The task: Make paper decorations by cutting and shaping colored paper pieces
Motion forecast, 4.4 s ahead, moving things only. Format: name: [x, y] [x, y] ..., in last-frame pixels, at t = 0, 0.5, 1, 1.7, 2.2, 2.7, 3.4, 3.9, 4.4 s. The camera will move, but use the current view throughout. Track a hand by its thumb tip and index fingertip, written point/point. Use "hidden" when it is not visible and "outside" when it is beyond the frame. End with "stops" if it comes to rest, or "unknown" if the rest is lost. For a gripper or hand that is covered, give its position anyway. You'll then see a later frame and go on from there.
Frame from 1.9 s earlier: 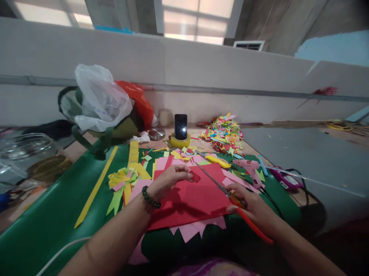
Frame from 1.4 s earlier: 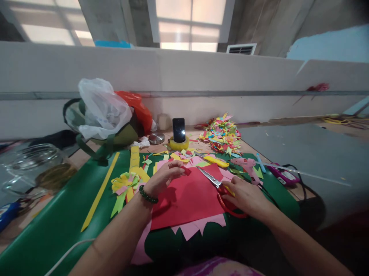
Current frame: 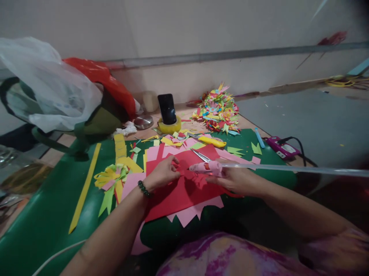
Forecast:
pink hot glue gun: [210, 168] [202, 171] [202, 170] [201, 168] [202, 169] [236, 147] [244, 146] stops
small red paper piece: [181, 172] [181, 174] [182, 174] [181, 174] [181, 174] [180, 172] [171, 175] [173, 194] [149, 206]
left hand: [182, 175]/[180, 166] [179, 175]/[180, 166] [180, 176]/[180, 166] [180, 175]/[180, 166] [179, 175]/[180, 166] [181, 175]/[180, 167] [169, 179]/[165, 154] [169, 197]/[164, 174] [148, 217]/[153, 204]
right hand: [205, 177]/[201, 175] [197, 178]/[210, 183] [197, 178]/[213, 184] [198, 178]/[214, 183] [197, 177]/[215, 179] [226, 154]/[226, 156] [240, 186]/[238, 186] [175, 195]/[175, 194] [157, 203]/[157, 203]

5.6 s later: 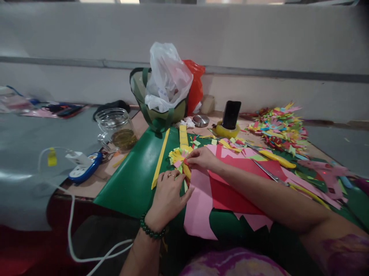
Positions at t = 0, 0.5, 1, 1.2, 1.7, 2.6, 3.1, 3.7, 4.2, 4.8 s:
small red paper piece: [186, 163] [184, 163] [185, 162] [185, 164] [185, 163] [179, 153] [247, 154] [316, 213] [298, 174] [325, 201]
yellow-green paper rosette with ribbon tails: [180, 160] [180, 160] [180, 160] [180, 160] [180, 160] [176, 156] [231, 142] [293, 189] [281, 160] [300, 181]
left hand: [192, 186]/[186, 178] [191, 189]/[186, 179] [192, 191]/[185, 177] [193, 191]/[185, 173] [191, 191]/[185, 175] [176, 179]/[168, 167] [251, 161]/[221, 132] [306, 191]/[288, 197] [251, 191]/[238, 193] [302, 215]/[266, 189]
right hand: [185, 162]/[187, 162] [188, 163]/[185, 167] [190, 157]/[185, 158] [190, 161]/[186, 165] [186, 160]/[187, 163] [173, 142]/[173, 139] [259, 123]/[255, 123] [349, 147]/[317, 142] [313, 164]/[295, 141] [340, 188]/[322, 154]

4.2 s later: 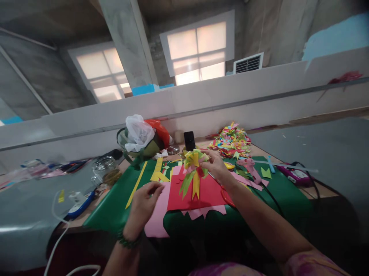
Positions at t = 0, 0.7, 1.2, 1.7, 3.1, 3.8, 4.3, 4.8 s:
small red paper piece: [200, 172] [197, 182] [217, 170] [212, 184] [176, 191] [175, 188] [189, 195] [205, 203]
yellow-green paper rosette with ribbon tails: [195, 166] [192, 175] [214, 164] [208, 176] [172, 186] [169, 182] [184, 189] [202, 197]
left hand: [161, 186]/[161, 190] [177, 190]/[171, 183] [135, 199]/[134, 204] [141, 214]/[135, 193] [173, 183]/[172, 182] [171, 183]/[170, 182] unknown
right hand: [200, 164]/[198, 153] [196, 173]/[196, 158] [218, 161]/[221, 151] [211, 174]/[213, 159] [199, 179]/[197, 170] [177, 201]/[179, 208] unknown

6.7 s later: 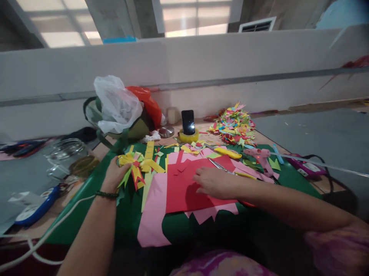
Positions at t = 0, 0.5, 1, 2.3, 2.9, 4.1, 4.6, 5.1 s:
scissors with red and yellow handles: [233, 174] [233, 174] [233, 174] [233, 174] [233, 174] [235, 175] [257, 183] [221, 178]
small red paper piece: hidden [133, 173] [122, 162] [166, 180] hidden hidden hidden hidden
yellow-green paper rosette with ribbon tails: hidden [131, 170] [121, 160] [156, 174] stops
yellow paper strip with drawn circles: [149, 154] [149, 154] [149, 154] hidden [176, 159] [196, 132] stops
right hand: [197, 193]/[197, 186] [168, 187]/[167, 175] [192, 211]/[192, 213] [239, 202]/[229, 196] [245, 196]/[236, 192] [248, 186]/[240, 173] [278, 213]/[237, 167] [228, 198]/[210, 175]

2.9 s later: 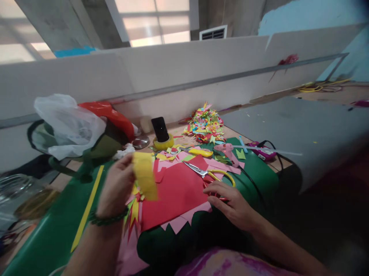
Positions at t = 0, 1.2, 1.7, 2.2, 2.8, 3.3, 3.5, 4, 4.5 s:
scissors with red and yellow handles: [208, 176] [207, 175] [212, 183] [186, 184] [187, 189] [186, 187] [185, 187] [187, 187] [192, 188]
yellow paper strip with drawn circles: [144, 173] [165, 140] [162, 140] [162, 142] [167, 144] [171, 144] [171, 145] [173, 146] [177, 146]
left hand: [147, 165]/[142, 158] [157, 163]/[155, 163] [163, 165]/[159, 164] [159, 165]/[157, 162] [161, 169]/[160, 155] [163, 169]/[160, 152] [162, 169]/[160, 152] [164, 170]/[161, 152] [165, 171]/[164, 154]
right hand: [208, 197]/[203, 194] [218, 183]/[211, 172] [225, 209]/[200, 170] [189, 205]/[180, 182] [192, 208]/[180, 187] [192, 203]/[180, 188] [191, 202]/[180, 187] [189, 203]/[181, 188] [190, 205]/[184, 188]

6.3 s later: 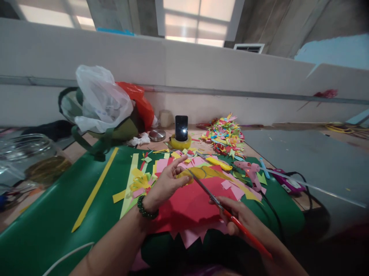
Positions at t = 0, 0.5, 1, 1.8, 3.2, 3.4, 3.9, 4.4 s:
scissors with red and yellow handles: [221, 207] [222, 208] [227, 214] [225, 201] [212, 177] [218, 175] [215, 200] [215, 203]
yellow paper strip with drawn circles: [219, 176] [225, 178] [220, 212] [202, 199] [201, 186] stops
small yellow paper circle: hidden hidden hidden [180, 178] [195, 187] [193, 183] [185, 173] [186, 175]
left hand: [193, 177]/[188, 155] [194, 180]/[189, 157] [194, 187]/[188, 158] [185, 183]/[182, 153] [203, 193]/[198, 195] [201, 180]/[196, 184] [195, 177]/[190, 179] [192, 180]/[191, 181]
right hand: [222, 228]/[209, 210] [223, 228]/[209, 210] [224, 232]/[214, 220] [213, 199]/[212, 207] [198, 185]/[198, 171] [208, 187]/[203, 169] [214, 219]/[205, 206] [212, 221]/[207, 209]

